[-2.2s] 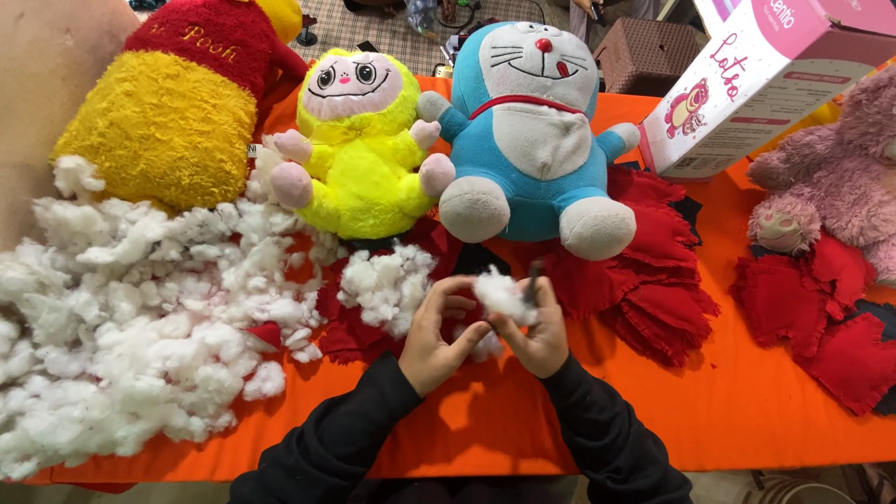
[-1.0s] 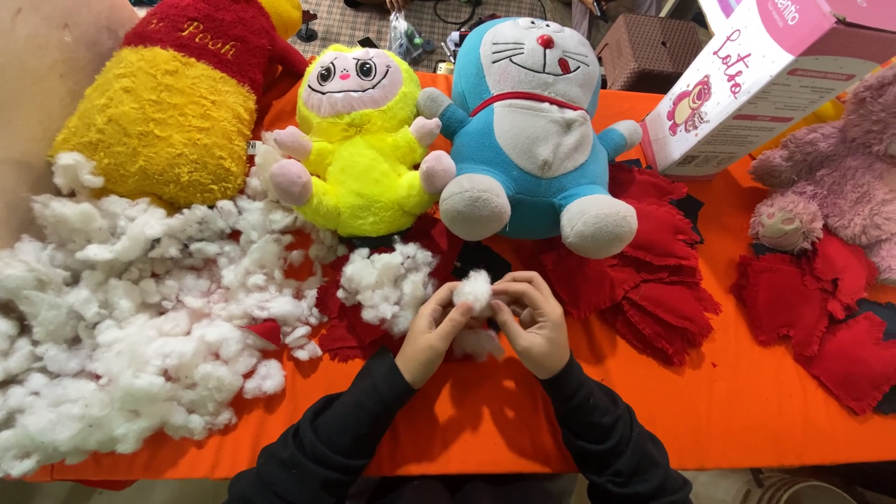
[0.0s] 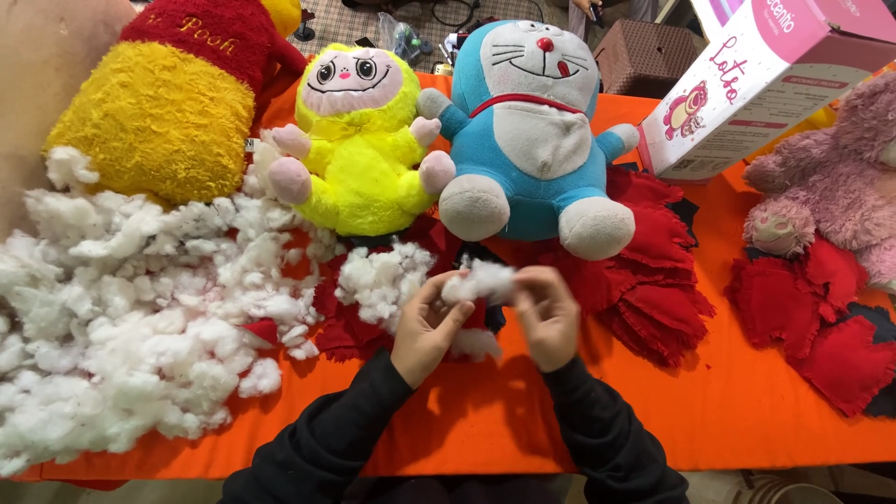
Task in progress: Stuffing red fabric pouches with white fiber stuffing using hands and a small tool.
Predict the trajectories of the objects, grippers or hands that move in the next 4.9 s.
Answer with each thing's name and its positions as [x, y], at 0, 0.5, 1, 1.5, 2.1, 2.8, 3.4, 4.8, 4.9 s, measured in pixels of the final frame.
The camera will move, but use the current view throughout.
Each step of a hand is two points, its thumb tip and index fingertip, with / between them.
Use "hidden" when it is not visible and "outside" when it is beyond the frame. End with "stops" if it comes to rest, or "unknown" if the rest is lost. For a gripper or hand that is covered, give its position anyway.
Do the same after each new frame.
wad of white stuffing: [480, 283] [471, 297] [467, 306] [467, 303] [461, 291] [477, 293] [480, 303] [492, 298] [492, 297]
left hand: [474, 302]/[469, 273] [483, 314]/[473, 289] [472, 310]/[473, 298] [472, 309]/[475, 294] [472, 312]/[463, 272] [472, 306]/[474, 285] [477, 312]/[479, 307] [472, 314]/[468, 290] [473, 314]/[467, 291]
right hand: [517, 290]/[518, 280] [505, 298]/[506, 286] [507, 302]/[502, 294] [500, 308]/[489, 293] [493, 310]/[482, 275] [496, 302]/[499, 281] [502, 302]/[498, 292] [515, 292]/[505, 282] [515, 292]/[507, 281]

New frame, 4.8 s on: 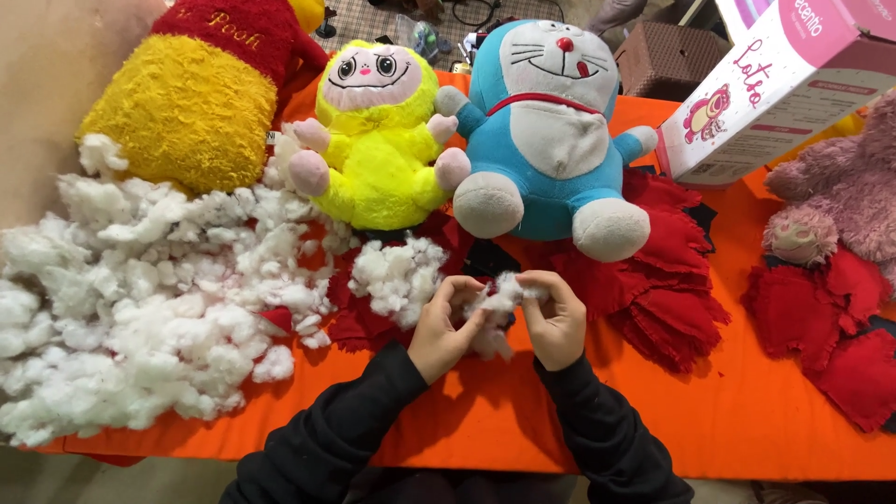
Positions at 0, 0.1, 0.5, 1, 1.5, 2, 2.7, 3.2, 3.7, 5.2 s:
wad of white stuffing: [504, 295] [504, 295] [491, 308] [543, 279] [552, 272] [551, 279] [508, 325] [514, 331] [509, 341] [508, 347]
red fabric pouch: hidden hidden hidden [469, 311] [469, 311] [468, 310] [434, 301] [493, 288] [481, 293] [497, 297]
large clump of white stuffing: [396, 277] [396, 277] [396, 277] [334, 268] [319, 260] stops
small scrap of white stuffing: [490, 343] [490, 343] [490, 343] [490, 343] [490, 343] [490, 343] [433, 349] hidden hidden hidden
left hand: [484, 310]/[481, 286] [485, 310]/[479, 288] [480, 314]/[479, 283] [410, 266]/[401, 223] [469, 318]/[461, 280] [454, 307]/[449, 276] [433, 260]/[431, 237] [499, 325]/[481, 297] [497, 329]/[481, 306] [494, 321]/[493, 311]
right hand: [527, 291]/[518, 279] [527, 290]/[520, 279] [499, 313]/[499, 296] [561, 289]/[560, 277] [565, 283]/[575, 267] [562, 281]/[572, 265] [522, 312]/[515, 315] [496, 302]/[496, 303] [487, 312]/[486, 317] [494, 313]/[493, 319]

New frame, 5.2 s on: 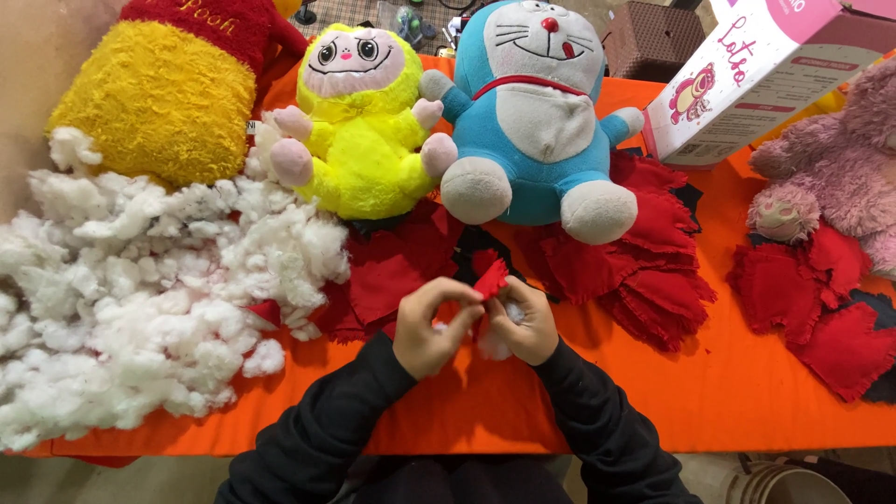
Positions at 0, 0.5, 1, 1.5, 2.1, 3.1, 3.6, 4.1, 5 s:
wad of white stuffing: [501, 330] [504, 315] [500, 292] [512, 315] [492, 318] [497, 319] [495, 324] [481, 318] [486, 300]
red fabric pouch: [489, 281] [470, 273] [466, 276] [468, 273] [472, 270] [478, 270] [477, 273] [471, 264] [465, 261]
left hand: [487, 305]/[485, 295] [468, 295]/[463, 284] [469, 284]/[482, 277] [480, 294]/[485, 280] [474, 287]/[479, 273] [483, 301]/[485, 299] [486, 306]/[486, 304] [468, 289]/[472, 288] [470, 286]/[474, 280]
right hand: [486, 298]/[485, 304] [504, 290]/[506, 269] [517, 288]/[524, 284] [510, 295]/[518, 297] [493, 311]/[485, 304] [492, 304]/[504, 293] [495, 302]/[499, 294] [485, 291]/[481, 288] [490, 284]/[485, 270]

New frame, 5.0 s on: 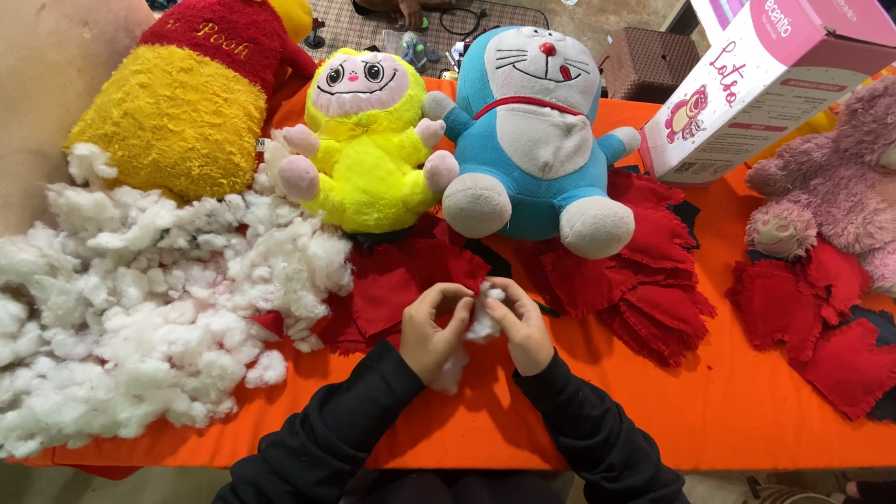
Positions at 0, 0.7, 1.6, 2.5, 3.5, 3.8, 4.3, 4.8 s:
wad of white stuffing: [484, 314] [486, 318] [479, 309] [468, 317] [464, 312] [462, 311] hidden hidden
red fabric pouch: [463, 274] [482, 270] [480, 273] [482, 278] [477, 292] [488, 283] [477, 296] [485, 287]
left hand: [468, 299]/[472, 293] [472, 299]/[468, 297] [477, 308]/[469, 288] [473, 310]/[471, 291] [461, 323]/[472, 314] [478, 316]/[488, 292] [450, 329]/[467, 299] [470, 288]/[480, 272]
right hand: [488, 298]/[483, 284] [481, 312]/[485, 297] [486, 299]/[486, 295] [482, 308]/[483, 311] [465, 325]/[463, 326] [484, 311]/[481, 309] [464, 336]/[459, 336] [510, 284]/[508, 278]

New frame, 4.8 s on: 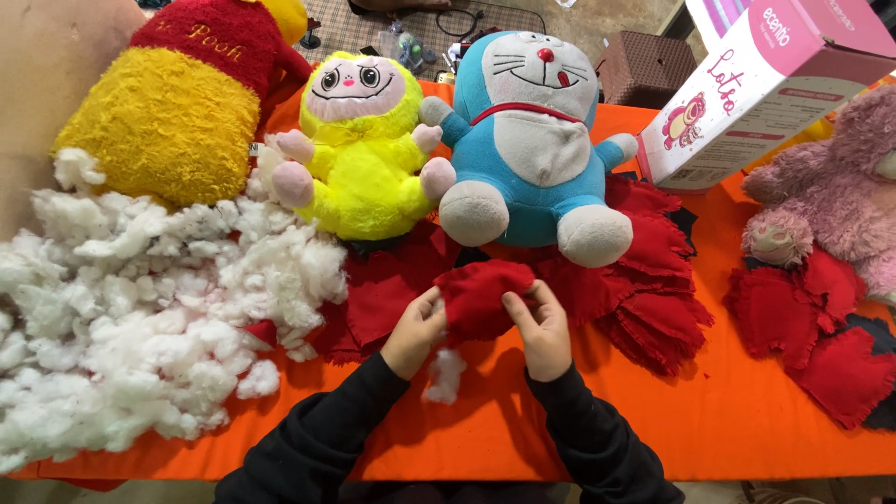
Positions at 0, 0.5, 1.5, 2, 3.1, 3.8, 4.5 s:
red fabric pouch: [483, 297] [495, 290] [503, 290] [513, 287] [506, 288] [496, 302] [488, 303]
left hand: [468, 298]/[477, 281] [459, 299]/[459, 285] [453, 291]/[459, 284] [479, 332]/[454, 267] [476, 307]/[471, 298] [490, 356]/[474, 352] [476, 310]/[481, 301]
right hand: [508, 293]/[505, 287] [515, 286]/[516, 282] [521, 287]/[525, 270] [530, 288]/[535, 278] [523, 290]/[529, 277] [516, 298]/[513, 286] [507, 298]/[506, 285]

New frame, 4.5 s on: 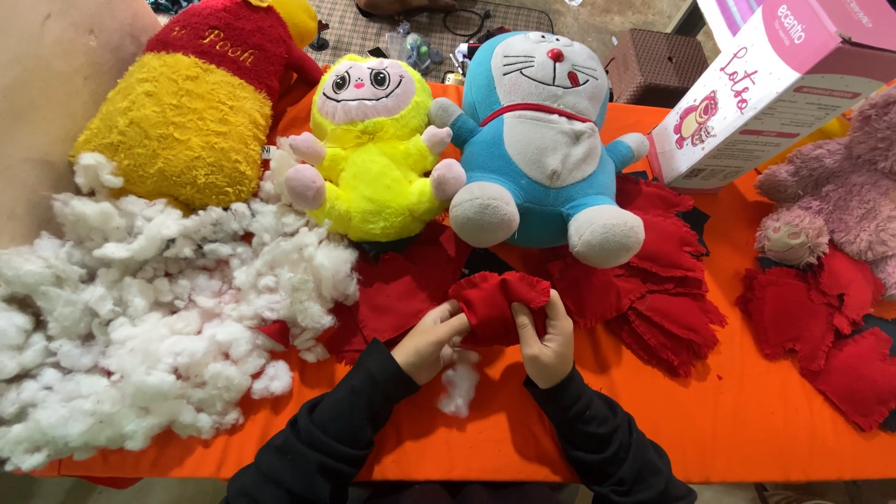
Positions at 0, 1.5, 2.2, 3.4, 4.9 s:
red fabric pouch: [498, 305] [481, 314] [453, 279] [437, 252] [444, 272]
thin black tool: hidden hidden [515, 302] [494, 293] [494, 307]
left hand: [487, 312]/[491, 304] [485, 327]/[487, 303] [443, 275]/[436, 275] [432, 268]/[433, 258] [419, 285]/[430, 293]
right hand: [517, 300]/[517, 288] [501, 310]/[500, 291] [544, 277]/[539, 255] [505, 302]/[496, 288] [491, 309]/[483, 306]

